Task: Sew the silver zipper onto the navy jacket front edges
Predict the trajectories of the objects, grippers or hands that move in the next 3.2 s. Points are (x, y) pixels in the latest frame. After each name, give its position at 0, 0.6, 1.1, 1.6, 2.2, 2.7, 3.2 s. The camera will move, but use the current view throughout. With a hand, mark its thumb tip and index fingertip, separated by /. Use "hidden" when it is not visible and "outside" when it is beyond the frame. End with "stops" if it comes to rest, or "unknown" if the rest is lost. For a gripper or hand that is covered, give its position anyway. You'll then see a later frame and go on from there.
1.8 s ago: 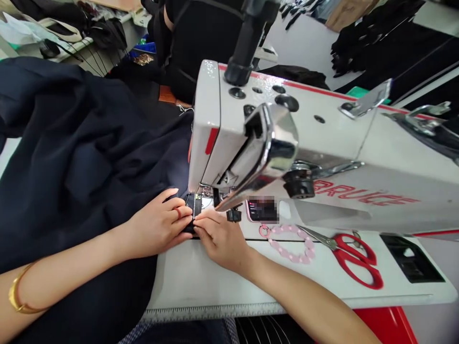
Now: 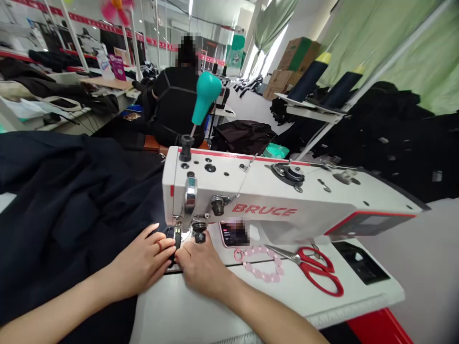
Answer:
navy jacket with silver zipper: (75, 210) (77, 216) (84, 210) (84, 207) (88, 205) (89, 200) (88, 201)
left hand: (171, 258)/(177, 253) (170, 260)/(169, 258) (169, 261)/(172, 256) (169, 257)/(176, 249) (171, 240)/(174, 238) (173, 237)/(173, 236) (173, 235)/(173, 234)
right hand: (184, 254)/(182, 261) (180, 245)/(179, 254) (182, 242)/(185, 255) (182, 246)/(179, 250) (191, 241)/(191, 250) (193, 238)/(193, 247) (192, 237)/(192, 247)

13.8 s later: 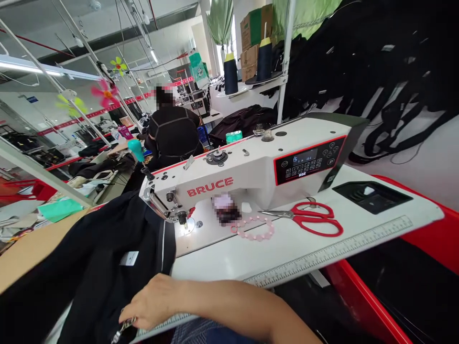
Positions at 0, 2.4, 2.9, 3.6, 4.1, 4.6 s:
navy jacket with silver zipper: (100, 263) (79, 284) (92, 286) (81, 288) (66, 303) (82, 294)
right hand: (132, 325)/(121, 324) (78, 337)/(98, 319) (141, 331)/(132, 329) (136, 316)/(130, 319) outside outside

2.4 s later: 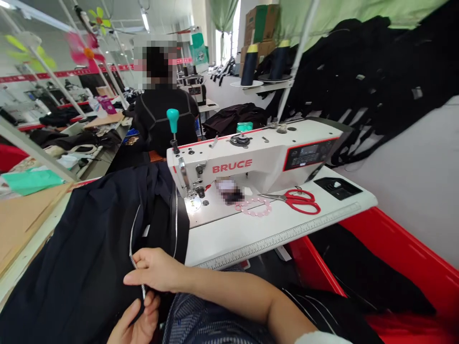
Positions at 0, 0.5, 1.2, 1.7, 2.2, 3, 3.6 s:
navy jacket with silver zipper: (104, 244) (110, 249) (102, 249) (96, 258) (105, 254) (104, 253) (108, 255)
left hand: (145, 301)/(143, 298) (145, 309)/(147, 307) (133, 299)/(136, 298) (118, 312)/(128, 294) (137, 316)/(134, 302) (126, 313)/(127, 301) (155, 318)/(155, 316)
right hand: (119, 284)/(131, 272) (167, 283)/(156, 283) (161, 272)/(154, 275) (135, 314)/(144, 317) (146, 313)/(162, 313) (153, 304)/(160, 308) (157, 307)/(154, 301)

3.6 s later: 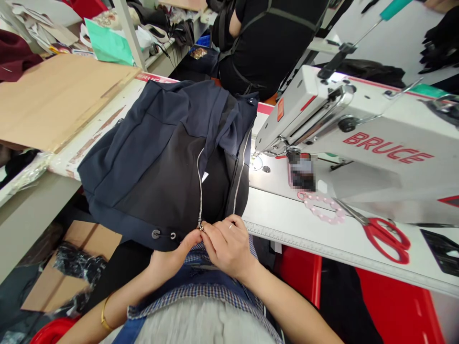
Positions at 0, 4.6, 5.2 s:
navy jacket with silver zipper: (172, 161) (163, 138) (176, 187)
left hand: (198, 235)/(195, 232) (165, 158)/(162, 151) (150, 170)/(147, 180)

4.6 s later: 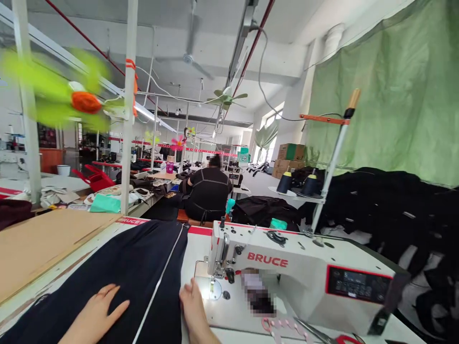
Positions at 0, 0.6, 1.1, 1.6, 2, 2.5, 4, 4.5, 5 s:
navy jacket with silver zipper: (125, 277) outside (136, 316) (138, 308) (130, 314) (133, 310) (136, 310) (131, 307) (140, 292)
left hand: (119, 305)/(118, 295) (100, 325)/outside (140, 318)/(144, 301) outside/(123, 326) (141, 309)/(135, 284) (139, 283)/(132, 267) (155, 304)/(154, 282) outside/(112, 341) outside/(128, 337)

